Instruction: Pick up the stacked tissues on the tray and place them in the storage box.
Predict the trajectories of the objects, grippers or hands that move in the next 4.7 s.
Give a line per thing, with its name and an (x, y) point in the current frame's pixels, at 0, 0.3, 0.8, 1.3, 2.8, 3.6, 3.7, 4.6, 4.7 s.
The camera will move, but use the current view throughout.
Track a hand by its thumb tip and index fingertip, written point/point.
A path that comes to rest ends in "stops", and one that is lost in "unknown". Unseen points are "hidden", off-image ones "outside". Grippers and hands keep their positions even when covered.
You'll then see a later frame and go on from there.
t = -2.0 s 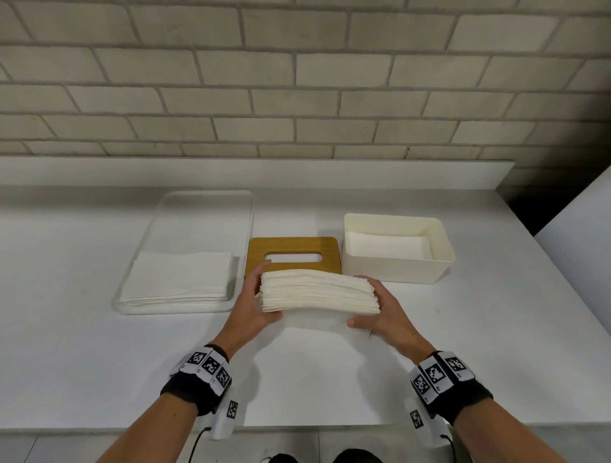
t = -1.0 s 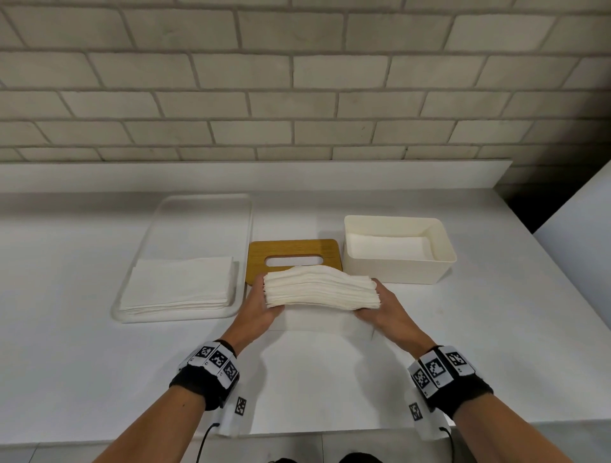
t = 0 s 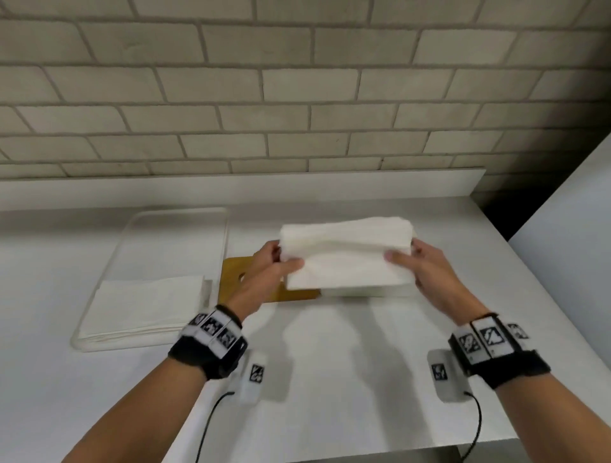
stack of white tissues: (347, 253) (379, 242) (381, 253) (369, 256) stops
stack of white tissues: (145, 307) (145, 307) (145, 307) (145, 307) (155, 307) (250, 253) (252, 277) (294, 318) (294, 317)
left hand: (302, 263)/(292, 246) (342, 241)/(335, 241) (340, 244)/(336, 226) (339, 258)/(339, 251) (121, 293)/(115, 300) (190, 239)/(197, 240) (211, 263)/(216, 263) (257, 339)/(253, 301) (259, 335)/(253, 299)
right hand: (385, 257)/(385, 244) (410, 243)/(414, 248) (405, 252)/(413, 237) (393, 268)/(389, 252) (186, 294)/(196, 301) (299, 257)/(272, 259) (324, 252)/(282, 263) (322, 342)/(321, 313) (323, 339)/(323, 311)

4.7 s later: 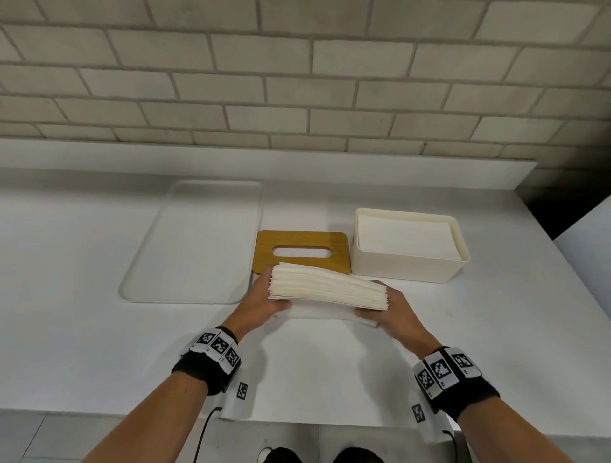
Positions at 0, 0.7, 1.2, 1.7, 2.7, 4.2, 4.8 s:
stack of white tissues: (327, 290) (329, 288) (332, 283) (333, 283) (332, 282) (414, 228) (411, 228)
left hand: (292, 304)/(288, 269) (291, 296)/(288, 270) (295, 293)/(285, 250) (292, 292)/(288, 250) (295, 292)/(291, 267) (383, 254)/(401, 191) (388, 246)/(400, 206)
right hand: (355, 314)/(356, 288) (357, 312)/(360, 285) (359, 308)/(369, 267) (362, 307)/(375, 267) (362, 304)/(365, 284) (445, 267)/(433, 201) (440, 253)/(426, 218)

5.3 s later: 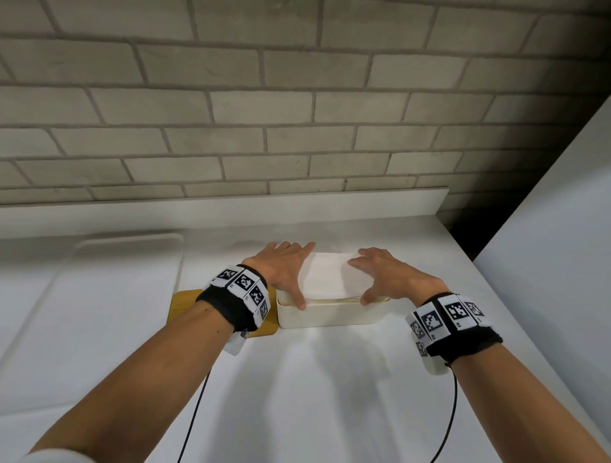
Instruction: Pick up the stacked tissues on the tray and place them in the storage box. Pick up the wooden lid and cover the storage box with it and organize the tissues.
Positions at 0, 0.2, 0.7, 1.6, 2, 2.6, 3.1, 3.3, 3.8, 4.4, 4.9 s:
slotted wooden lid: (221, 312) (221, 312) (221, 312) (221, 312) (221, 312) (217, 313) (222, 316) (220, 302) (187, 278) (335, 259) (332, 273)
left hand: (306, 308)/(316, 242) (308, 309)/(313, 243) (304, 285)/(309, 273) (309, 292)/(311, 267) (198, 275)/(202, 263) (174, 303)/(182, 306) (188, 295)/(185, 297) (187, 278)/(177, 277) (141, 256)/(149, 258) (291, 243)/(283, 248) (293, 258)/(286, 273)
right hand: (362, 302)/(351, 258) (357, 300)/(350, 260) (361, 287)/(346, 268) (365, 279)/(349, 265) (248, 305)/(238, 298) (242, 324)/(256, 297) (234, 343)/(243, 315) (229, 333)/(239, 309) (240, 278)/(245, 266) (393, 257)/(383, 267) (384, 270)/(377, 273)

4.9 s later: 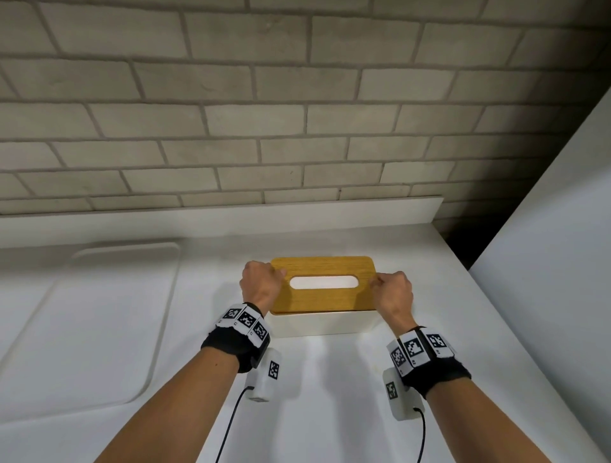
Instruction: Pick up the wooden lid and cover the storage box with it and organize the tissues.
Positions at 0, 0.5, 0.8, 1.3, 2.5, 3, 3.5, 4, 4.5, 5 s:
stack of white tissues: (324, 283) (289, 294) (225, 307) (211, 315) (216, 311) (216, 311) (217, 310) (217, 310) (210, 312) (215, 310)
slotted wooden lid: (324, 283) (290, 294) (225, 307) (212, 316) (216, 311) stops
cream storage box: (325, 317) (292, 329) (228, 344) (212, 352) stops
left hand: (284, 267)/(278, 283) (249, 281)/(241, 290) (175, 296)/(169, 286) (161, 299)/(161, 313) (166, 315)/(171, 301) (165, 318)/(166, 311) (202, 309)/(206, 304) (189, 313)/(184, 317) (188, 312)/(198, 303) (204, 305)/(207, 303)
right hand: (375, 279)/(369, 282) (344, 287)/(348, 297) (279, 285)/(278, 281) (259, 299)/(274, 286) (273, 306)/(267, 295) (275, 305)/(272, 301) (236, 305)/(233, 305) (238, 303)/(236, 309) (214, 308)/(216, 308) (218, 306)/(222, 301)

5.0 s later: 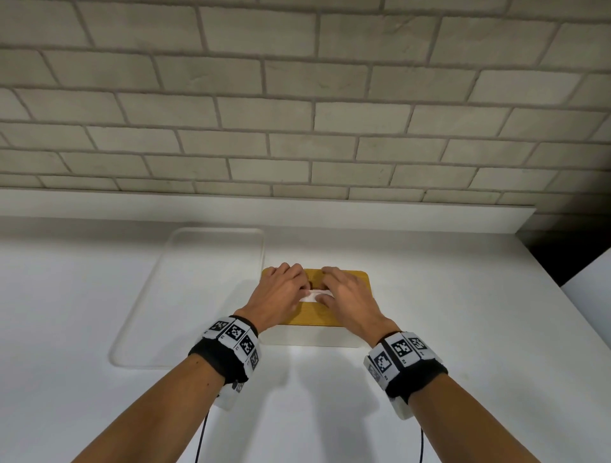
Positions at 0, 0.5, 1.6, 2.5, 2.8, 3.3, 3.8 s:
left hand: (307, 289)/(307, 288) (287, 299)/(291, 298) (298, 291)/(294, 285) (271, 302)/(284, 292) (287, 286)/(283, 287) (273, 285)/(283, 289) (250, 294)/(254, 282)
right hand: (320, 292)/(321, 287) (330, 292)/(333, 288) (338, 292)/(347, 288) (339, 292)/(345, 289) (349, 284)/(345, 288) (350, 286)/(345, 292) (380, 297)/(384, 279)

